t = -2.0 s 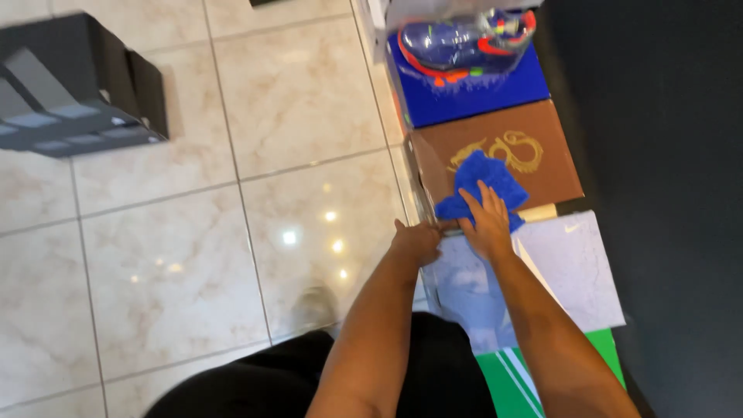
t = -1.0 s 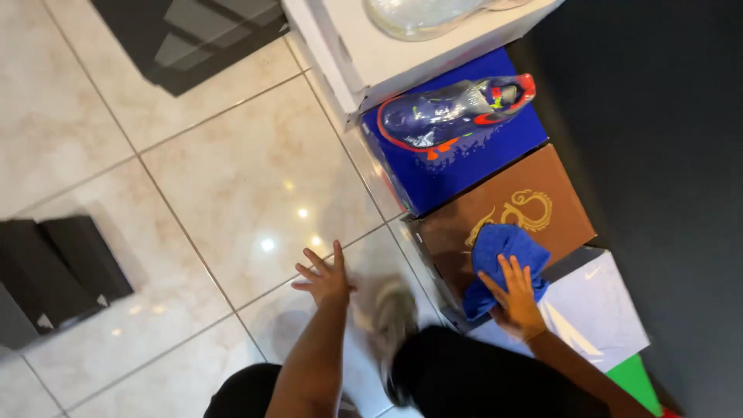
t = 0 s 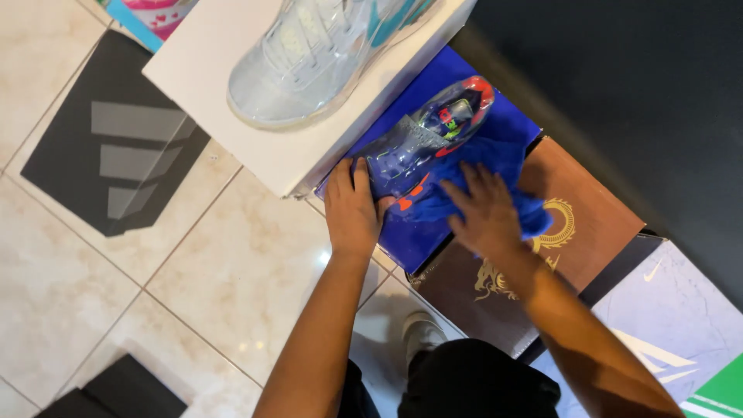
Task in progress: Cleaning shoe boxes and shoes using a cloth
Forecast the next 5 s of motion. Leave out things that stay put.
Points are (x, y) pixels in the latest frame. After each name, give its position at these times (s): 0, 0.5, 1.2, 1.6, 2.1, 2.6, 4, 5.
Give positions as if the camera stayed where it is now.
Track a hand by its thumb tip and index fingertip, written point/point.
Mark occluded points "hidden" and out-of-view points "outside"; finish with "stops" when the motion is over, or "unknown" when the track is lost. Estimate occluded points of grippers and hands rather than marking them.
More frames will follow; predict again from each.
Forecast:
blue cleaning cloth: (478, 186) (490, 204) (482, 172) (473, 186) (513, 194) (508, 271) (345, 277) (430, 286)
navy and orange plastic-wrapped sneaker: (424, 142) (435, 150) (430, 204) (426, 227) (426, 256) (400, 271) (449, 264) (385, 291)
left hand: (395, 206)/(362, 163) (412, 226)/(372, 162) (439, 278)/(401, 205) (421, 307)/(401, 226) (375, 308)/(391, 253) (303, 259)/(306, 235) (329, 273)/(336, 236) (388, 348)/(356, 271)
right hand: (452, 222)/(438, 189) (446, 213)/(452, 192) (460, 198)/(490, 154) (448, 225)/(478, 166) (524, 184)/(502, 166) (498, 286)/(500, 271) (364, 294)/(335, 242) (432, 315)/(411, 257)

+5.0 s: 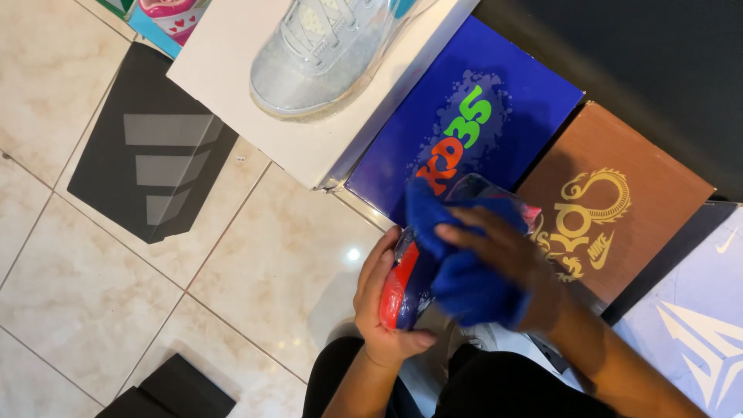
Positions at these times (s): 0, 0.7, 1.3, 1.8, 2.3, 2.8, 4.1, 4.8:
blue cleaning cloth: (470, 261) (473, 237) (503, 154) (436, 169) (461, 141) (486, 130) (571, 210) (648, 267)
navy and orange plastic-wrapped sneaker: (424, 267) (424, 266) (411, 254) (383, 306) (354, 316) (382, 206) (460, 179) (452, 174)
brown shoe box with gold dragon: (604, 209) (604, 209) (604, 209) (604, 209) (604, 209) (604, 209) (604, 209) (591, 224)
left hand: (431, 328)/(390, 250) (416, 311)/(381, 266) (359, 302)/(343, 266) (306, 343)/(312, 311) (281, 347)/(293, 317) (328, 258)/(344, 233) (392, 239)/(402, 222) (461, 281)/(455, 277)
right hand: (475, 293)/(448, 231) (467, 259)/(451, 201) (497, 183)/(487, 126) (450, 191)/(419, 156) (465, 168)/(443, 134) (488, 171)/(468, 126) (573, 210)/(593, 189) (653, 282)/(682, 262)

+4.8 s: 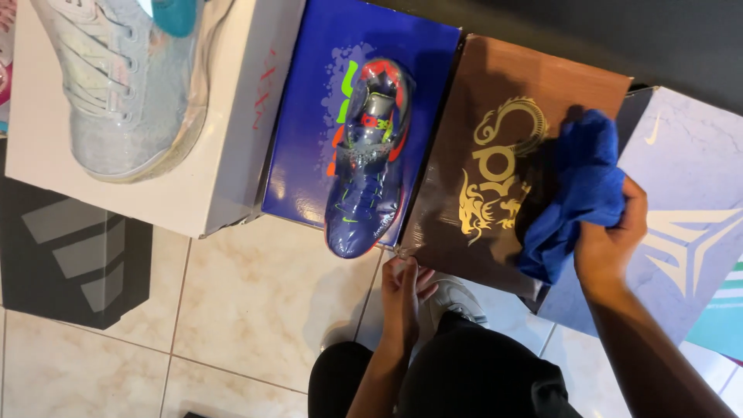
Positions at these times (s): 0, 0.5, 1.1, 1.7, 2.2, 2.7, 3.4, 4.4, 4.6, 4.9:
blue cleaning cloth: (576, 192) (635, 245) (396, 199) (356, 92) (411, 78) (437, 95) (351, 246) (603, 245) (662, 245) (417, 169)
navy and orange plastic-wrapped sneaker: (368, 159) (368, 159) (368, 159) (368, 159) (368, 159) (368, 159) (368, 159) (368, 159) (368, 159) (353, 136)
brown shoe box with gold dragon: (511, 165) (521, 179) (492, 155) (477, 146) (479, 141) (478, 147) (462, 140) (520, 161) (512, 156) (512, 156)
left hand: (409, 262)/(408, 257) (404, 262)/(388, 248) (368, 343)/(333, 252) (322, 275)/(299, 237) (331, 282)/(309, 243) (335, 288)/(313, 247) (315, 276)/(296, 233) (496, 300)/(504, 262) (452, 247)/(457, 220) (394, 215)/(339, 171)
right hand: (585, 205)/(605, 177) (649, 247)/(642, 243) (422, 224)/(454, 215) (357, 114)/(368, 72) (412, 101)/(436, 51) (431, 89)/(437, 57) (344, 262)/(336, 228) unknown

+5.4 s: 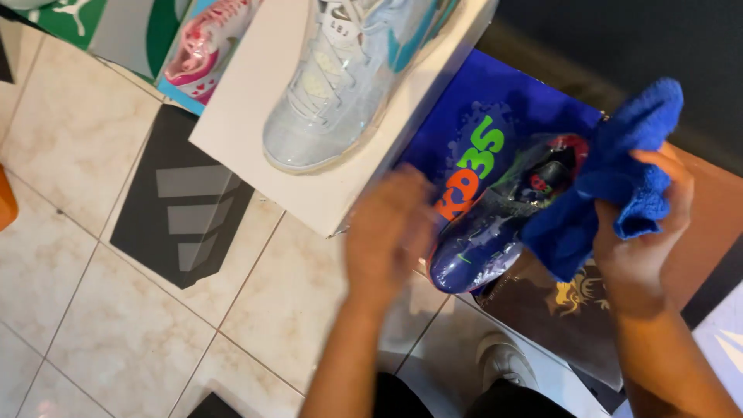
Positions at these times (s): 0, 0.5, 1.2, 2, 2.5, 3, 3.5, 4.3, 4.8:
blue cleaning cloth: (609, 180) (411, 69) (436, 65) (527, 153) (618, 242) (526, 217) (410, 346) (523, 160) (668, 216)
pale grey and teal plastic-wrapped sneaker: (348, 75) (360, 82) (363, 60) (511, 254) (492, 266) (471, 280) (478, 202) (625, 294) (503, 221)
left hand: (429, 210)/(420, 186) (368, 124)/(307, 80) (357, 126)/(306, 82) (321, 268)/(315, 226) (432, 389)/(414, 304) (450, 376)/(414, 308) outside (425, 360)/(444, 308) (311, 339)/(339, 281)
right hand: (601, 196)/(635, 165) (394, 81)/(448, 3) (428, 83)/(445, 53) unknown

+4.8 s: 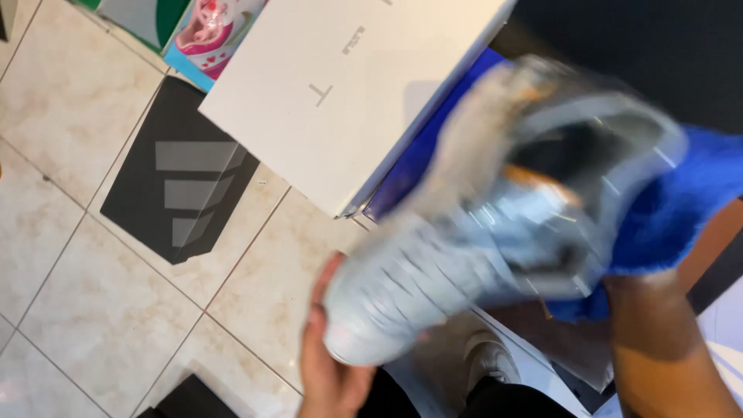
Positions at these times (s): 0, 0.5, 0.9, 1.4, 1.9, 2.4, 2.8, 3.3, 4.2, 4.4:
blue cleaning cloth: (673, 209) (334, 103) (417, 11) outside (449, 10) (445, 93) (433, 203) (430, 221) outside outside
pale grey and teal plastic-wrapped sneaker: (511, 209) (145, 213) (160, 255) (148, 263) (189, 164) (343, 59) (341, 42) stops
left hand: (314, 308)/(343, 257) (153, 334)/(176, 280) (140, 371)/(174, 307) (142, 358)/(163, 298) (154, 279)/(193, 229) (213, 121)/(261, 104) (212, 233)/(205, 217) (370, 298)/(310, 291) outside outside
right hand: (576, 203)/(687, 147) (275, 135)/(247, 90) (332, 27)/outside outside (415, 49)/outside (462, 136)/(427, 77) (465, 232)/(414, 173) (431, 198)/(421, 155) outside outside

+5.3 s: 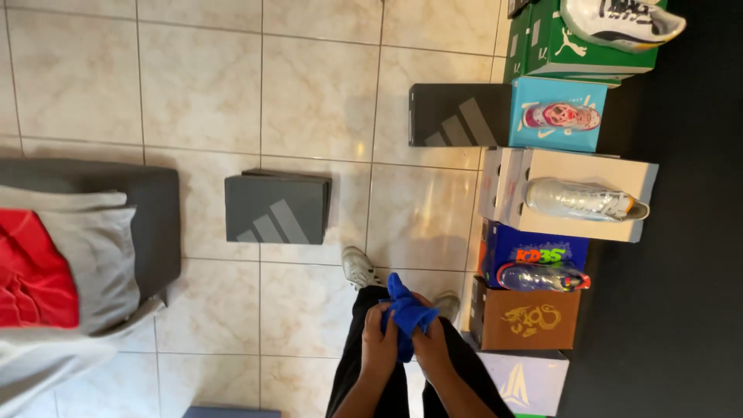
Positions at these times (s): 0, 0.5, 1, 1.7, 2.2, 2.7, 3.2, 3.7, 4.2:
blue cleaning cloth: (406, 316) (406, 265) (480, 185) (491, 137) (469, 103) (458, 105) (452, 95) (458, 101) (475, 126)
black Adidas shoe box: (460, 115) (460, 115) (460, 115) (460, 115) (460, 115) (460, 115) (460, 115) (460, 115) (442, 112)
left hand: (395, 317)/(393, 308) (394, 270)/(393, 259) (473, 190)/(471, 182) (418, 164)/(413, 165) (419, 112)/(407, 103) (420, 107)/(409, 97) (413, 104)/(408, 92) (413, 104)/(408, 92) (396, 100)/(390, 93)
right hand: (404, 321)/(408, 296) (406, 274)/(420, 243) (477, 201)/(495, 175) (493, 134)/(508, 126) (447, 120)/(452, 95) (436, 116)/(441, 93) (431, 99)/(437, 76) (433, 111)/(436, 87) (483, 103)/(491, 104)

